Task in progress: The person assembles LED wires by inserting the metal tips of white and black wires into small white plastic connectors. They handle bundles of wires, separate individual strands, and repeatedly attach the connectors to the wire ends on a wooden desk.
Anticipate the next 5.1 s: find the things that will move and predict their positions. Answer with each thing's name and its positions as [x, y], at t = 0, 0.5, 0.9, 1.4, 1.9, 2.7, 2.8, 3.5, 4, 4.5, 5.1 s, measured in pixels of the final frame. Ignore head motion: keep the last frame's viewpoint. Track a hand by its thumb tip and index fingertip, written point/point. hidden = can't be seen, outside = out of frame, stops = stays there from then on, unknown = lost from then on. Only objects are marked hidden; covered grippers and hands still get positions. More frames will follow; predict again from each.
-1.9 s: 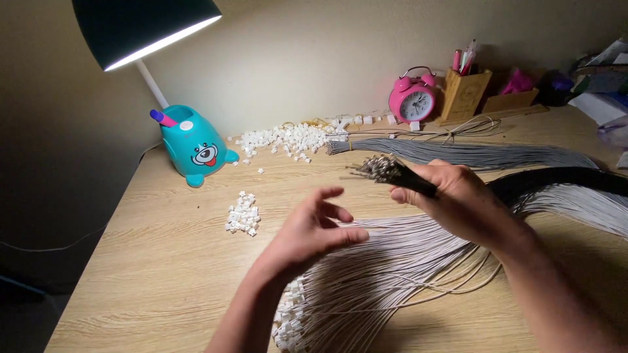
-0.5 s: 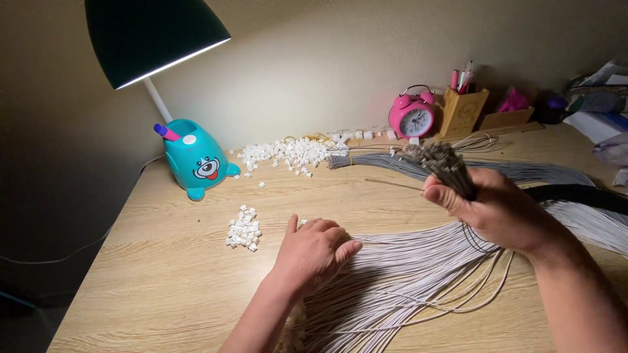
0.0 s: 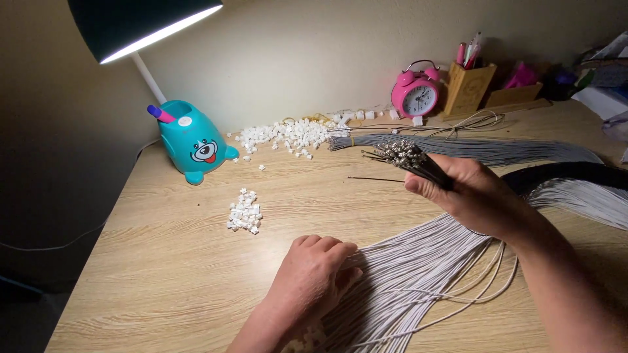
large bundle of black wires: [525, 178] [508, 185] [598, 176] [544, 222] [534, 231] [542, 232] [545, 224] [544, 206] [552, 213] [539, 213] [539, 213]
bundle of white wires with connectors: [407, 270] [405, 265] [422, 258] [409, 259] [398, 235] [386, 239] stops
small bunch of black wires: hidden hidden hidden hidden hidden hidden hidden hidden [468, 314] [446, 304] [421, 270]
left hand: [357, 270]/[354, 252] [324, 251]/[327, 249] [416, 330]/[386, 254] [386, 327]/[354, 247] [355, 273]/[336, 221] outside outside/[427, 352] [448, 350]/[428, 350] [427, 350]/[416, 347] [426, 323]/[417, 324] [372, 277]/[377, 287]
right hand: [407, 182]/[423, 195] [393, 194]/[415, 206] [462, 175]/[462, 189] outside/[478, 351] outside/[436, 338] [497, 348]/[465, 304] [529, 296]/[504, 269] [539, 265]/[514, 267] [512, 296]/[496, 288] [459, 317]/[477, 314] [456, 295]/[448, 287]

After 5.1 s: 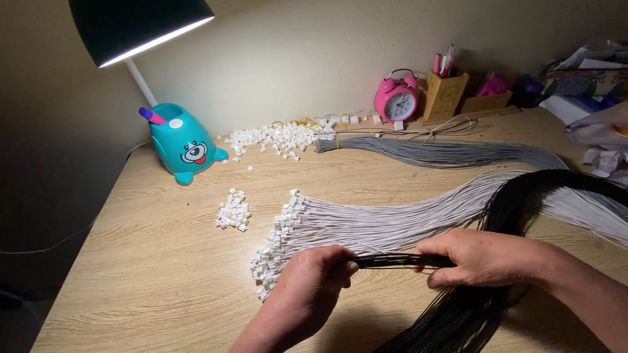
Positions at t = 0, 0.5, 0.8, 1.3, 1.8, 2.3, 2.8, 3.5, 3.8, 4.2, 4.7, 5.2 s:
small bunch of black wires: [397, 261] [383, 240] [393, 230] [385, 210] [372, 195] [357, 204] [357, 200] stops
single white wire with connector: hidden hidden hidden hidden hidden [330, 225] [344, 212] [334, 209] [335, 213] [333, 205] [308, 187] [322, 198]
left hand: [352, 267]/[356, 276] [356, 240]/[349, 254] [341, 225]/[346, 233] [282, 187]/[288, 174] [301, 205]/[304, 216] [299, 219]/[304, 219] [310, 191]/[312, 188] [309, 192]/[311, 198] [313, 193]/[314, 200] [305, 190]/[310, 190] [303, 186]/[308, 182] [304, 193]/[308, 189]
right hand: [430, 284]/[423, 277] [401, 254]/[378, 227] [346, 223]/[349, 230] [349, 198]/[358, 202] [337, 189]/[347, 192] [325, 204]/[329, 207] [324, 198]/[328, 202] [326, 192]/[331, 197] [324, 194]/[326, 199] [325, 191]/[325, 199] [327, 188]/[326, 193] [325, 189]/[324, 192]

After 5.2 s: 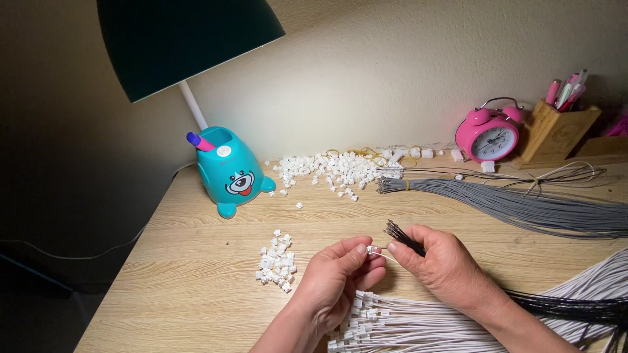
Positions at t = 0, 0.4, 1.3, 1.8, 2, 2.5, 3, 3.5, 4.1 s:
right hand: [391, 247]/[387, 247] [391, 247]/[387, 247] [390, 247]/[390, 252] [390, 246]/[397, 258] [389, 247]/[398, 259] [387, 248]/[389, 257] [387, 250]/[402, 264] [387, 252]/[392, 264] [388, 251]/[393, 261]

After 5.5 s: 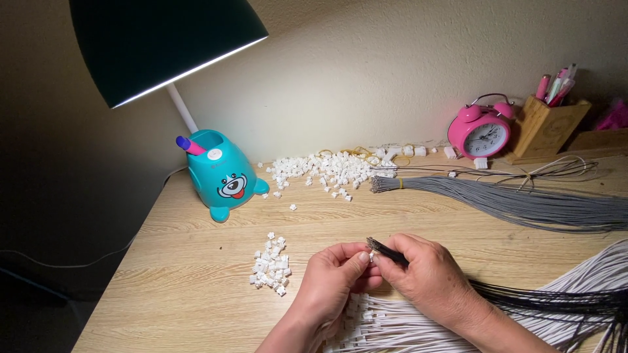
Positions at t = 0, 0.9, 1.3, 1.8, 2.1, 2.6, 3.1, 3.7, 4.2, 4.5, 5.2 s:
small bunch of black wires: [422, 269] [426, 261] [427, 259] [428, 252] [429, 252] [438, 252] stops
single white wire with connector: [375, 259] [370, 251] [373, 247] [377, 236] [377, 236] [382, 237] [386, 242] stops
knotted black and white wire pair with connector: [525, 174] [525, 174] [525, 174] [525, 175] [523, 177] [488, 178] [482, 184] stops
left hand: [366, 254]/[368, 249] [356, 242]/[362, 240] [357, 238]/[360, 236] [362, 170]/[371, 160] [363, 169]/[374, 169] [371, 222]/[373, 217] [368, 234]/[373, 225] [371, 234]/[374, 229] [371, 236]/[377, 230] stops
right hand: [378, 257]/[390, 265] [379, 253]/[382, 241] [381, 254]/[389, 254] [389, 242]/[399, 248] [391, 241]/[392, 242] [393, 241]/[391, 234] [399, 241]/[401, 239] [399, 241]/[398, 235] [398, 241]/[402, 242] [397, 241]/[403, 252] [396, 239]/[412, 256]

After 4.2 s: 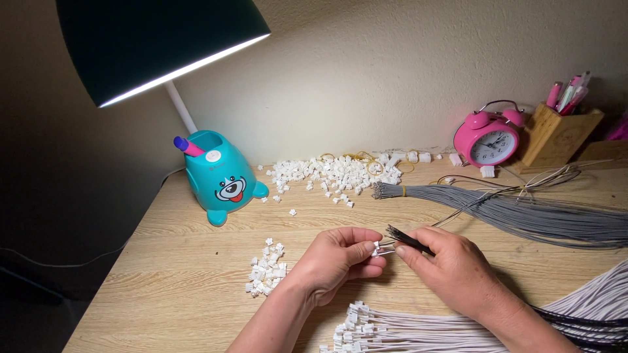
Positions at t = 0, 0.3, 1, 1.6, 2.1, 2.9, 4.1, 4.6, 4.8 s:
small bunch of black wires: [444, 261] [446, 262] [446, 264] [445, 264] [444, 264] [454, 258] [430, 277] stops
single white wire with connector: [388, 253] [389, 254] [393, 256] [397, 256] [398, 261] [395, 257] [383, 252] stops
knotted black and white wire pair with connector: [491, 194] [491, 194] [492, 194] [524, 188] stops
single white wire with connector: hidden hidden hidden hidden hidden hidden [385, 304] [383, 277] [384, 278]
left hand: [373, 245]/[379, 239] [374, 245]/[380, 240] [377, 247]/[381, 240] [369, 184]/[373, 183] [373, 201]/[376, 201] [361, 232]/[363, 233] [357, 294]/[365, 294] [367, 268]/[374, 265] [370, 267]/[376, 268]
right hand: [401, 251]/[405, 252] [399, 251]/[406, 263] [399, 248]/[415, 266] [399, 254]/[415, 268] [394, 256]/[412, 271] [405, 244]/[408, 258] [383, 272]/[398, 288] [389, 267]/[388, 273] [387, 269]/[388, 277]

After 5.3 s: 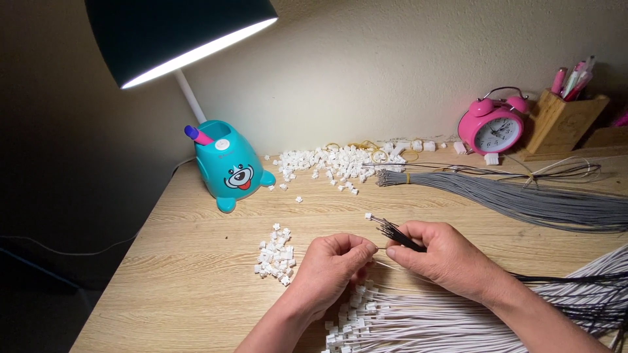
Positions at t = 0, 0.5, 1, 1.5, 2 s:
single white wire with connector: [391, 269] [385, 254] [384, 253] stops
left hand: [374, 246]/[373, 259] [367, 247]/[373, 243] stops
right hand: [389, 250]/[393, 258] [391, 245]/[395, 257] [391, 246]/[407, 259] [388, 248]/[400, 261] [386, 241]/[386, 251]

